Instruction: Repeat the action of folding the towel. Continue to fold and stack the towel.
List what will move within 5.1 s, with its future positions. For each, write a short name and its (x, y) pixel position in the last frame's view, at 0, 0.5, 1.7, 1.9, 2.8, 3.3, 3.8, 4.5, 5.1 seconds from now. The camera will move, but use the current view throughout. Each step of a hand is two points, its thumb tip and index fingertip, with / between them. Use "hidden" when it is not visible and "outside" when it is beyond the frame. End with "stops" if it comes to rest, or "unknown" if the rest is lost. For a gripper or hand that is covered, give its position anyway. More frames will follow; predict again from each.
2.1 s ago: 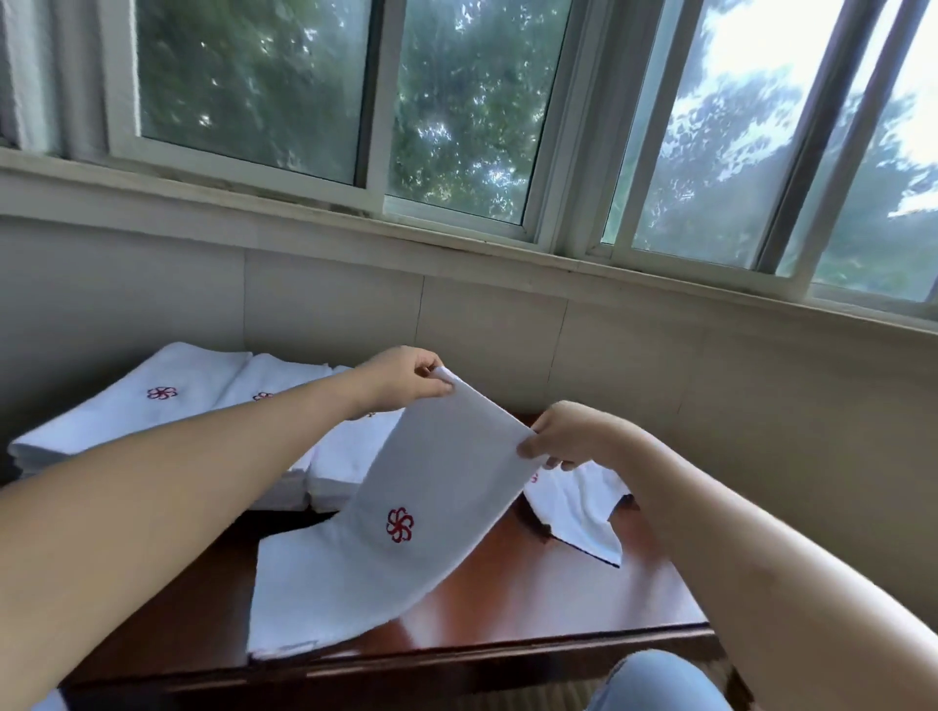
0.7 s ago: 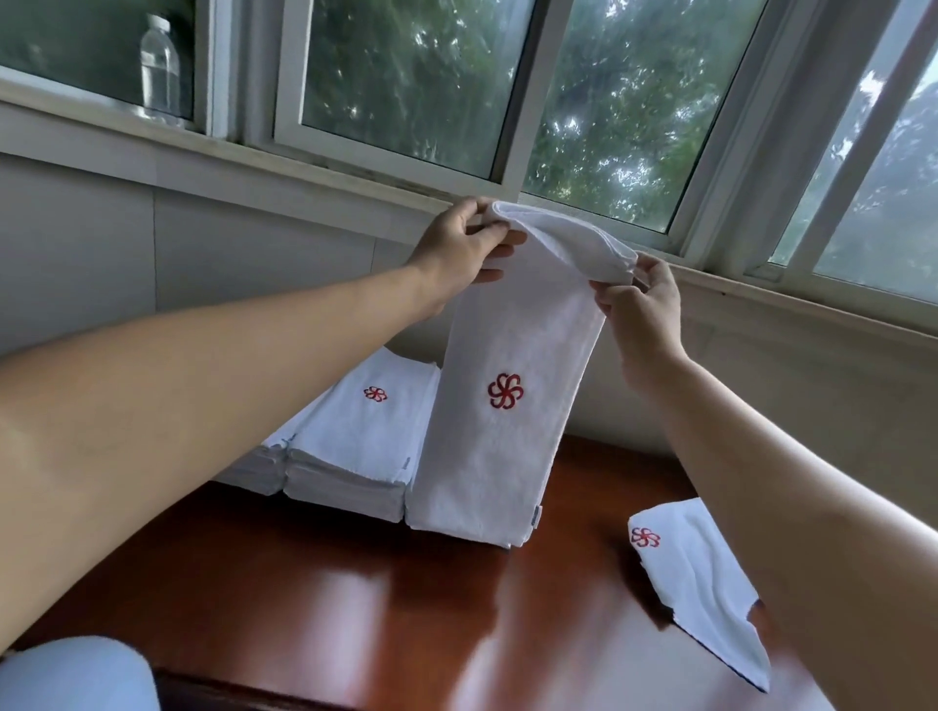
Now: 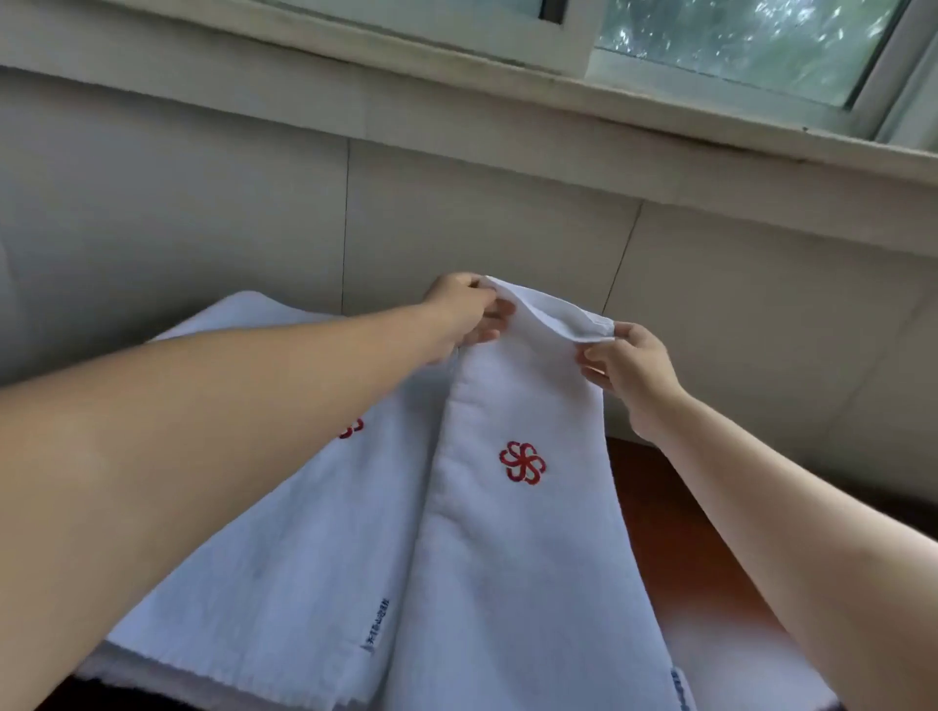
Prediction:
white towel with red flower emblem: (522, 476) (515, 478) (548, 487) stops
left hand: (490, 295)/(500, 295) (495, 361)/(504, 321) (523, 626)/(525, 550) (575, 702)/(604, 618) outside (892, 706)/(884, 709) outside outside outside
right hand: (593, 363)/(591, 337) (550, 399)/(565, 347) (572, 628)/(575, 563) outside/(638, 606) outside outside outside outside outside

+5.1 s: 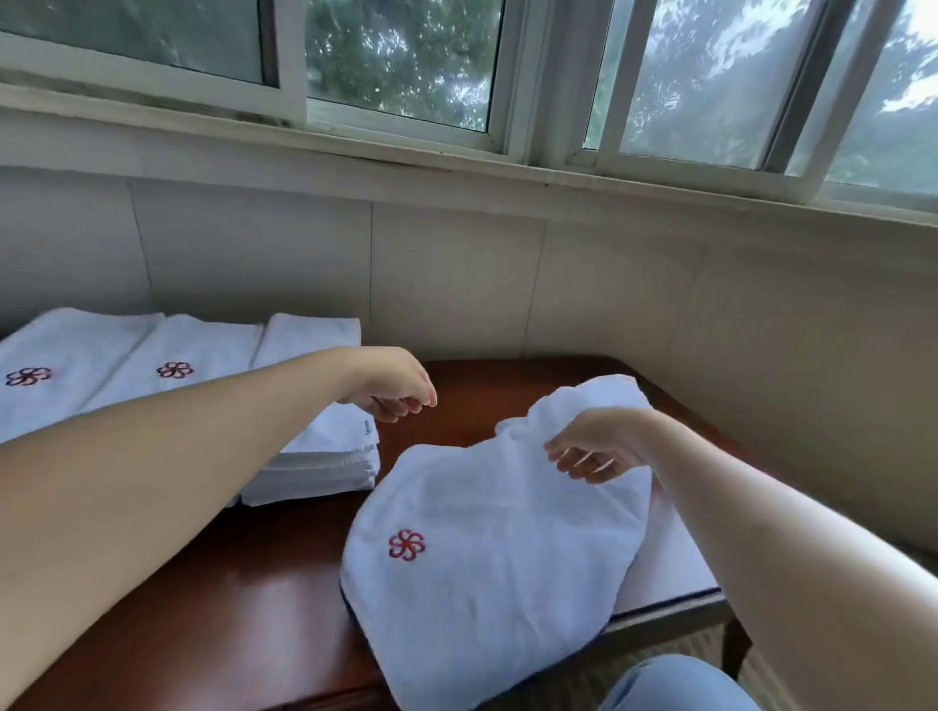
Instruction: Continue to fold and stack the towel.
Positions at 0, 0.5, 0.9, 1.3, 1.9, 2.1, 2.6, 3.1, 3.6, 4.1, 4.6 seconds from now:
white towel with red flower emblem: (501, 528) (509, 533) (510, 534) (517, 474) (336, 429) (308, 503) (317, 524) (312, 521) (325, 510) (326, 525) (305, 493)
left hand: (423, 399)/(431, 408) (454, 437)/(453, 432) (490, 468)/(475, 475) (450, 343)/(446, 348) (126, 268)/(144, 289) (156, 400)/(184, 427) (206, 468)/(227, 478) (169, 421)/(192, 432) (170, 418)/(166, 423) (177, 441)/(183, 436) (134, 384)/(136, 371)
right hand: (548, 452)/(556, 466) (606, 525)/(634, 526) (597, 523)/(610, 522) (627, 447)/(631, 450) (491, 312)/(481, 316) (432, 383)/(423, 388) (419, 390)/(407, 407) (480, 426)/(484, 417) (494, 410)/(500, 413) (494, 446)/(487, 434) (522, 367)/(511, 364)

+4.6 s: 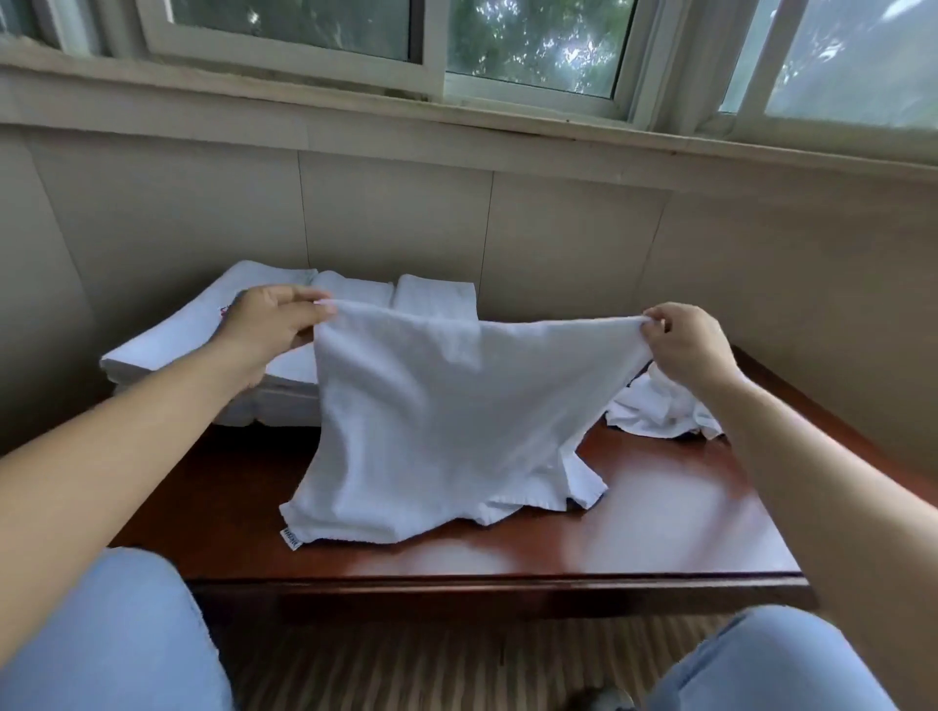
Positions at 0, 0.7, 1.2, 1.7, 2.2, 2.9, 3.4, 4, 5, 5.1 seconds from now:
white towel with red flower emblem: (454, 413) (464, 356) (449, 387) (470, 348) (469, 371) (445, 439) stops
left hand: (334, 311)/(335, 301) (247, 183)/(233, 158) (258, 247)/(269, 224) (261, 193)/(265, 198) (239, 175)/(257, 204) (341, 488)/(332, 469) (329, 495)/(309, 499) (313, 471)/(313, 468) (311, 479)/(297, 477) (312, 479)/(302, 478)
right hand: (651, 326)/(639, 324) (688, 222)/(673, 210) (655, 264)/(637, 246) (693, 234)/(686, 232) (718, 232)/(670, 221) (569, 501)/(562, 474) (615, 529)/(630, 531) (611, 515)/(609, 513) (619, 544)/(629, 542) (620, 547)/(629, 543)

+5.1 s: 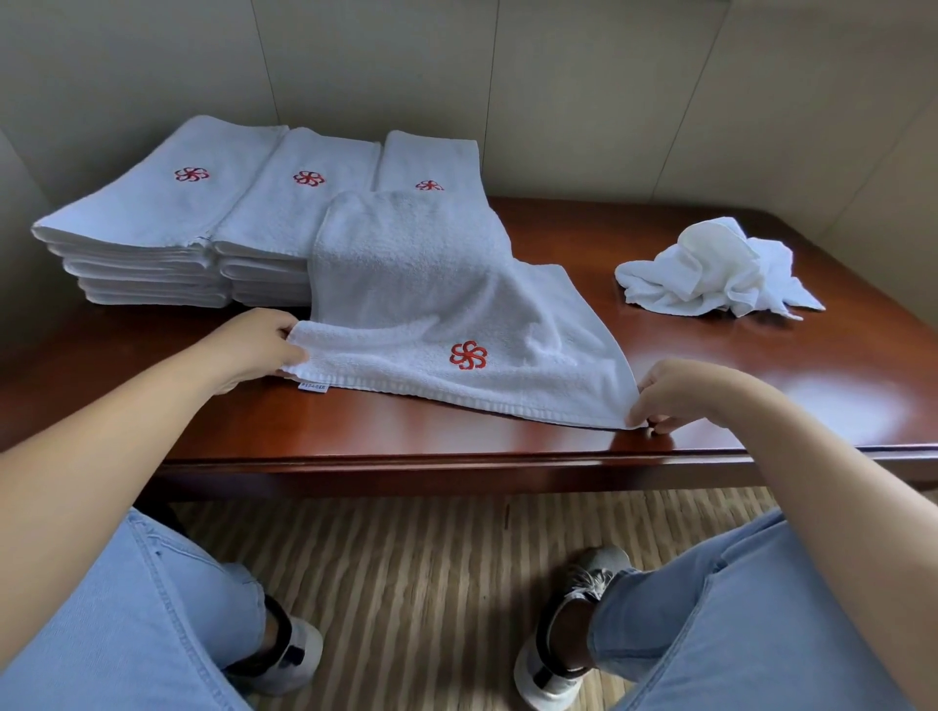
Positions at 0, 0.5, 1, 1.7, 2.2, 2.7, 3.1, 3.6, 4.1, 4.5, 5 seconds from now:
white towel with red flower emblem: (441, 312) (443, 313) (445, 312) (444, 302) (441, 272) (440, 268) (440, 265) (445, 267) (460, 263) (484, 108) (442, 386)
left hand: (301, 360)/(289, 358) (306, 374)/(298, 366) (310, 367)/(326, 363) (312, 342)/(313, 351) (258, 259)/(277, 250) (290, 274)/(295, 290) (263, 247)/(288, 256) (260, 228)/(277, 239) (269, 240)/(285, 244) outside (117, 99)/(96, 124)
right hand: (631, 424)/(642, 420) (634, 428)/(636, 418) (631, 424)/(628, 417) (656, 393)/(657, 395) (678, 301)/(672, 289) (691, 256)/(684, 242) (694, 243)/(680, 238) (682, 258)/(667, 254) (680, 258)/(661, 277) outside/(842, 38) (746, 109)/(734, 153)

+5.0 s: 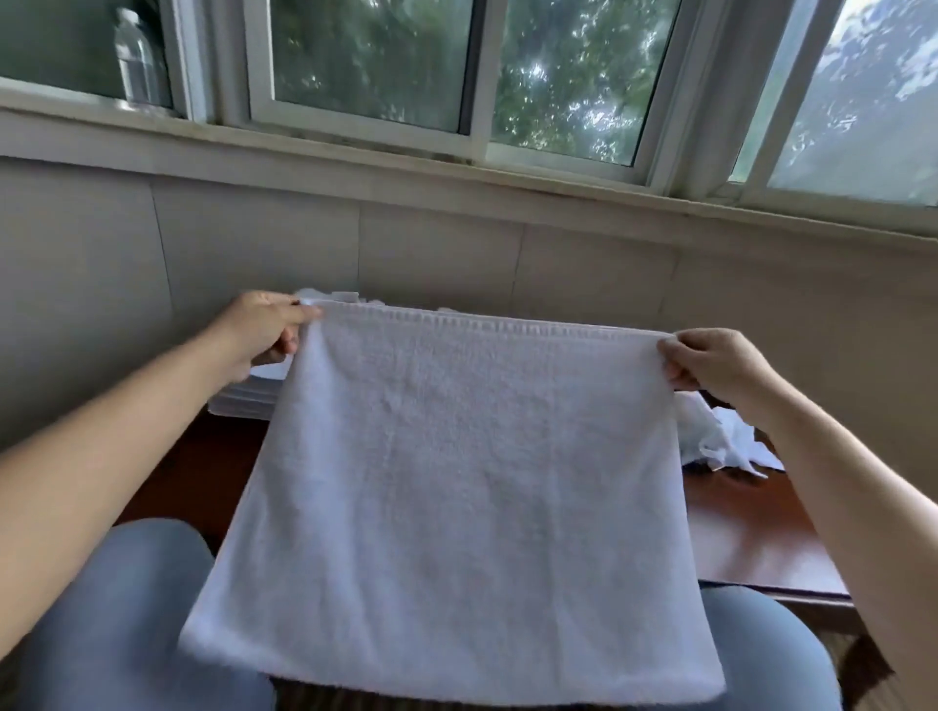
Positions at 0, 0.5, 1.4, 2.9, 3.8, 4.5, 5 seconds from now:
white towel with red flower emblem: (476, 498) (466, 467) (466, 492) (464, 497) (464, 497) (506, 511) (489, 491)
left hand: (318, 315)/(307, 328) (353, 353)/(352, 352) (329, 503)/(318, 520) (446, 483)/(445, 457) (420, 477)/(415, 457) (572, 471)/(581, 467) (593, 459)/(585, 461)
right hand: (665, 343)/(661, 366) (596, 374)/(589, 377) (601, 528)/(609, 529) (456, 479)/(451, 460) (555, 500)/(563, 478) (590, 518)/(584, 494) (580, 512)/(582, 512)

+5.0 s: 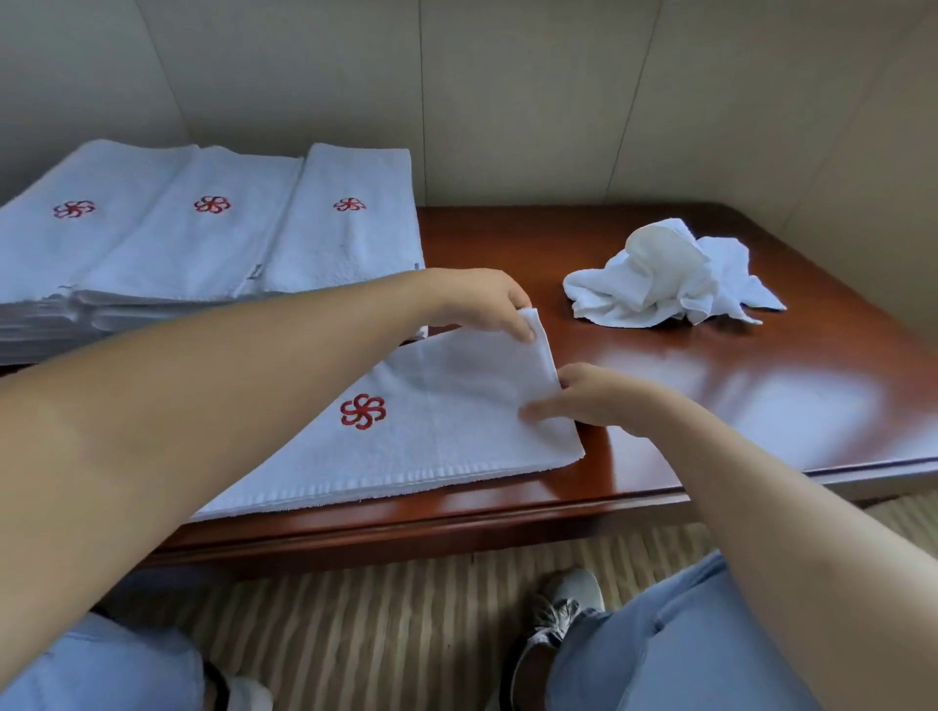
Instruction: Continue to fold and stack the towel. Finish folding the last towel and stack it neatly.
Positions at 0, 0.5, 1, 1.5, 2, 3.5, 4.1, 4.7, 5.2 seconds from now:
white towel with red flower emblem: (369, 419) (244, 378) outside hidden outside (14, 213) (37, 223) outside outside
left hand: (534, 337)/(523, 340) (357, 130)/(356, 125) outside unknown
right hand: (518, 413)/(524, 408) (541, 235)/(532, 257) outside outside outside (171, 155)/(178, 141) (183, 153)/(180, 135) (118, 213)/(124, 195) (122, 229)/(136, 215)

